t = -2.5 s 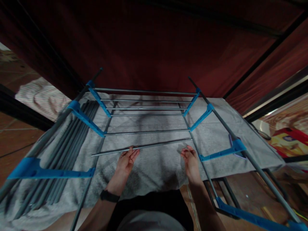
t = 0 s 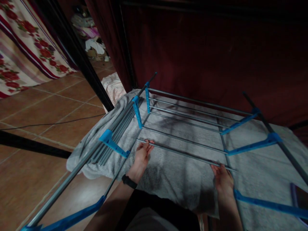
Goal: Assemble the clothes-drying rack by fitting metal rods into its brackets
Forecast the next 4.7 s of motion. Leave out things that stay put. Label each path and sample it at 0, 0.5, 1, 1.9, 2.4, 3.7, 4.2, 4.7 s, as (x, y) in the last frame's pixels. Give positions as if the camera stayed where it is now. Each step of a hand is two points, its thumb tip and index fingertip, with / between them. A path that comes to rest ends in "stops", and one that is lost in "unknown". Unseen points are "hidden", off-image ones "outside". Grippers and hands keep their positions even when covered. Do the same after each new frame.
grey metal rod: (180, 153) (184, 153) (175, 150) (173, 148) (173, 149) (181, 155) (183, 155) (184, 156)
left hand: (150, 141)/(146, 143) (159, 144)/(155, 144) (170, 148)/(166, 147) (160, 145)/(158, 145) (163, 147)/(157, 149) (145, 140)/(141, 140) (148, 145)/(147, 141) (151, 145)/(152, 144)
right hand: (220, 162)/(222, 167) (205, 162)/(208, 163) (195, 156)/(197, 157) (208, 155)/(210, 160) (208, 156)/(209, 162) unknown

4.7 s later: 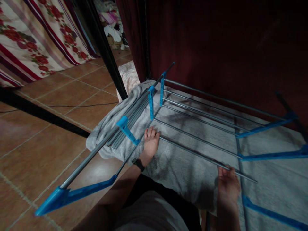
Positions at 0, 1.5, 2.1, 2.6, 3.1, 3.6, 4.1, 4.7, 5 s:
grey metal rod: (193, 153) (189, 152) (182, 148) stops
left hand: (160, 137)/(161, 136) (181, 151)/(189, 150) (174, 147)/(179, 148) (171, 145)/(177, 145) (172, 145)/(176, 146) (171, 144)/(176, 145) (172, 144)/(176, 145) (170, 145)/(177, 146) (173, 145)/(177, 145)

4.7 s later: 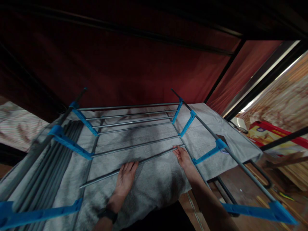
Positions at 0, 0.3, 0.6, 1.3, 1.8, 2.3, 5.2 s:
grey metal rod: (141, 162) (142, 162) (142, 162) (142, 162) (144, 161) (146, 160) (147, 158)

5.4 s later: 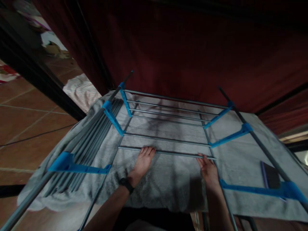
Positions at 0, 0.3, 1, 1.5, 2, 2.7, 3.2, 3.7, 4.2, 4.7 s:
right hand: (202, 154)/(205, 157) (202, 154)/(205, 157) (201, 152)/(205, 158) (201, 152)/(204, 158) (201, 153)/(204, 158) (209, 160)/(208, 161) (205, 163)/(207, 163) (204, 157)/(205, 161) (202, 155)/(206, 161) (201, 155)/(205, 159)

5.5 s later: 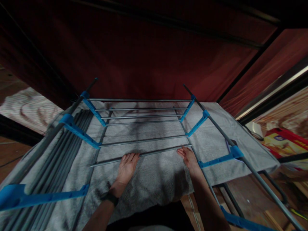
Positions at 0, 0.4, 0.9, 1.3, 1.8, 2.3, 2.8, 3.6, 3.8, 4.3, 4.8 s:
grey metal rod: (146, 154) (146, 154) (146, 154) (146, 153) (146, 154) (151, 154) (151, 154) (151, 154) (154, 152) (142, 121) (186, 107)
left hand: (136, 159)/(139, 156) (138, 159)/(140, 156) (137, 158)/(140, 157) (136, 159)/(140, 157) (135, 160)/(141, 156) (134, 161)/(141, 155) (133, 161)/(140, 155) (133, 162)/(141, 155) (133, 161)/(142, 151) (129, 155)/(126, 145) (140, 159)/(146, 150)
right hand: (180, 145)/(185, 149) (180, 144)/(184, 149) (180, 144)/(184, 149) (180, 145)/(184, 149) (182, 146)/(184, 149) (183, 148)/(187, 150) (180, 151)/(182, 151) (164, 156)/(161, 153) (169, 154)/(164, 152) (169, 141)/(168, 139) (146, 142)/(149, 141)

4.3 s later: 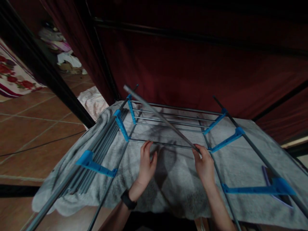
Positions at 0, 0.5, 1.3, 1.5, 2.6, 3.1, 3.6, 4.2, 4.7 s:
grey metal rod: (168, 124) (218, 119) (166, 151) (162, 155) (169, 156) (169, 157) (169, 157) (167, 155) (165, 155)
left hand: (152, 153)/(152, 144) (161, 160)/(168, 153) (135, 160)/(144, 152) (136, 161)/(146, 154) (145, 159)/(152, 154) (146, 159)/(152, 154) (146, 158)/(151, 154) (143, 157)/(150, 153) (133, 153)/(135, 150)
right hand: (193, 149)/(191, 148) (173, 145)/(174, 145) (189, 149)/(191, 151) (194, 156)/(198, 157) (205, 160)/(206, 160) (204, 160)/(206, 160) unknown

